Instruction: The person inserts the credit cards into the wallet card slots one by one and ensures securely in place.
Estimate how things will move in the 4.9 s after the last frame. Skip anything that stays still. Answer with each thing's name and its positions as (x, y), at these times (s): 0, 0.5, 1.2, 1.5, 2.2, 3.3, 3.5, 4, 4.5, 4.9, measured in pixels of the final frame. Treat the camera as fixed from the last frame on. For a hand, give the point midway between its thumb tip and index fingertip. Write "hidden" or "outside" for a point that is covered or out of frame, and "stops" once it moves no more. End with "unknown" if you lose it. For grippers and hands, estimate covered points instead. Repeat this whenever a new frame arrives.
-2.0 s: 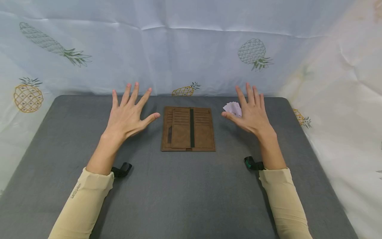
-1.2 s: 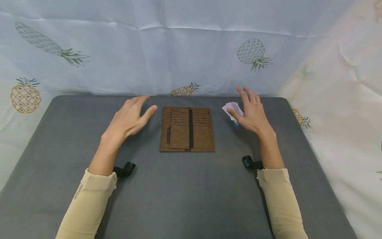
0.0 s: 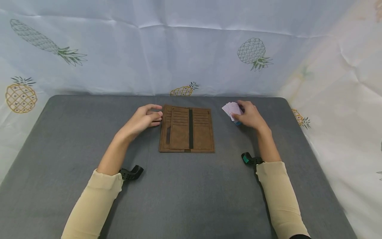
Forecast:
pink floral card: (235, 111) (236, 112) (238, 109) (237, 109) (219, 107) (204, 114) (203, 116) (203, 118) (201, 120) (201, 121)
right hand: (236, 107) (236, 109) (240, 106) (243, 100) (227, 98) (212, 107) (211, 108) (209, 112) (207, 117) (206, 120)

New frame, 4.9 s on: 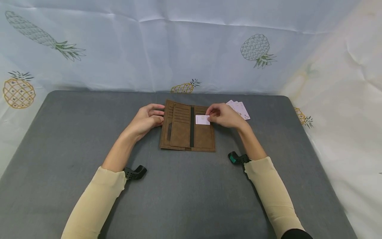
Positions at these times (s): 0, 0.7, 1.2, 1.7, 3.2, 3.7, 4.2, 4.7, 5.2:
pink floral card: (242, 110) (242, 110) (242, 110) hidden (240, 109) (234, 107) (223, 105) (209, 106) (197, 107)
right hand: (208, 118) (208, 121) (208, 122) (226, 104) (243, 102) (238, 98) (226, 95) (213, 96) (202, 97)

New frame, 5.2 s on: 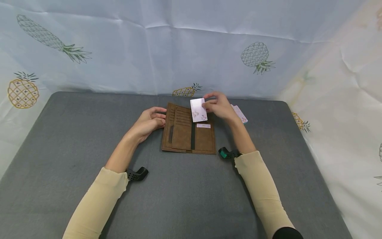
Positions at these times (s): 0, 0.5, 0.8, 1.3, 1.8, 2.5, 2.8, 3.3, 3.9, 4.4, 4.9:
pink floral card: (199, 110) (189, 111) (187, 112) (184, 113) (184, 114) (184, 115) (184, 117) (183, 120) stops
right hand: (203, 101) (195, 102) (193, 103) (190, 105) (190, 107) (190, 109) (190, 112) (189, 120) (188, 124) (199, 113) (226, 102)

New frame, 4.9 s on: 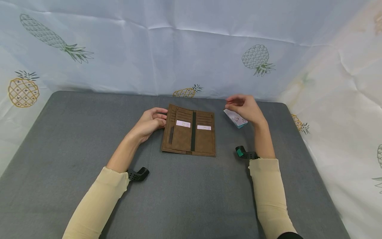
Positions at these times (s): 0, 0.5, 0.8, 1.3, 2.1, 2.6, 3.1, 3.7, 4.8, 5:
pink floral card: (239, 118) (239, 118) (239, 118) (239, 116) (234, 113) (218, 110) (209, 113) (205, 114) (204, 120) (203, 121)
right hand: (227, 104) (236, 106) (236, 108) (236, 110) (236, 104) (222, 102) (212, 105) (208, 107) (208, 120) (208, 121)

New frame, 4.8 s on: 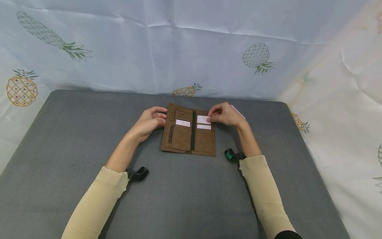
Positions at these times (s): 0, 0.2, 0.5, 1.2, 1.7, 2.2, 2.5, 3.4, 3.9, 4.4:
right hand: (208, 119) (208, 120) (208, 121) (207, 122) (207, 122) (208, 118) (215, 111) (231, 108) (233, 108) (234, 104)

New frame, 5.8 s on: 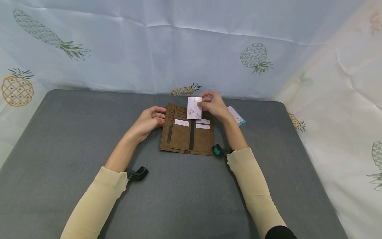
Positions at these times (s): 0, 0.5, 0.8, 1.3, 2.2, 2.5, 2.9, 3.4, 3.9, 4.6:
pink floral card: (195, 108) (187, 109) (184, 110) (184, 111) (182, 116) stops
right hand: (198, 100) (192, 101) (188, 102) (188, 105) (186, 117) (186, 119) (185, 119) (189, 116) (204, 111) (228, 105)

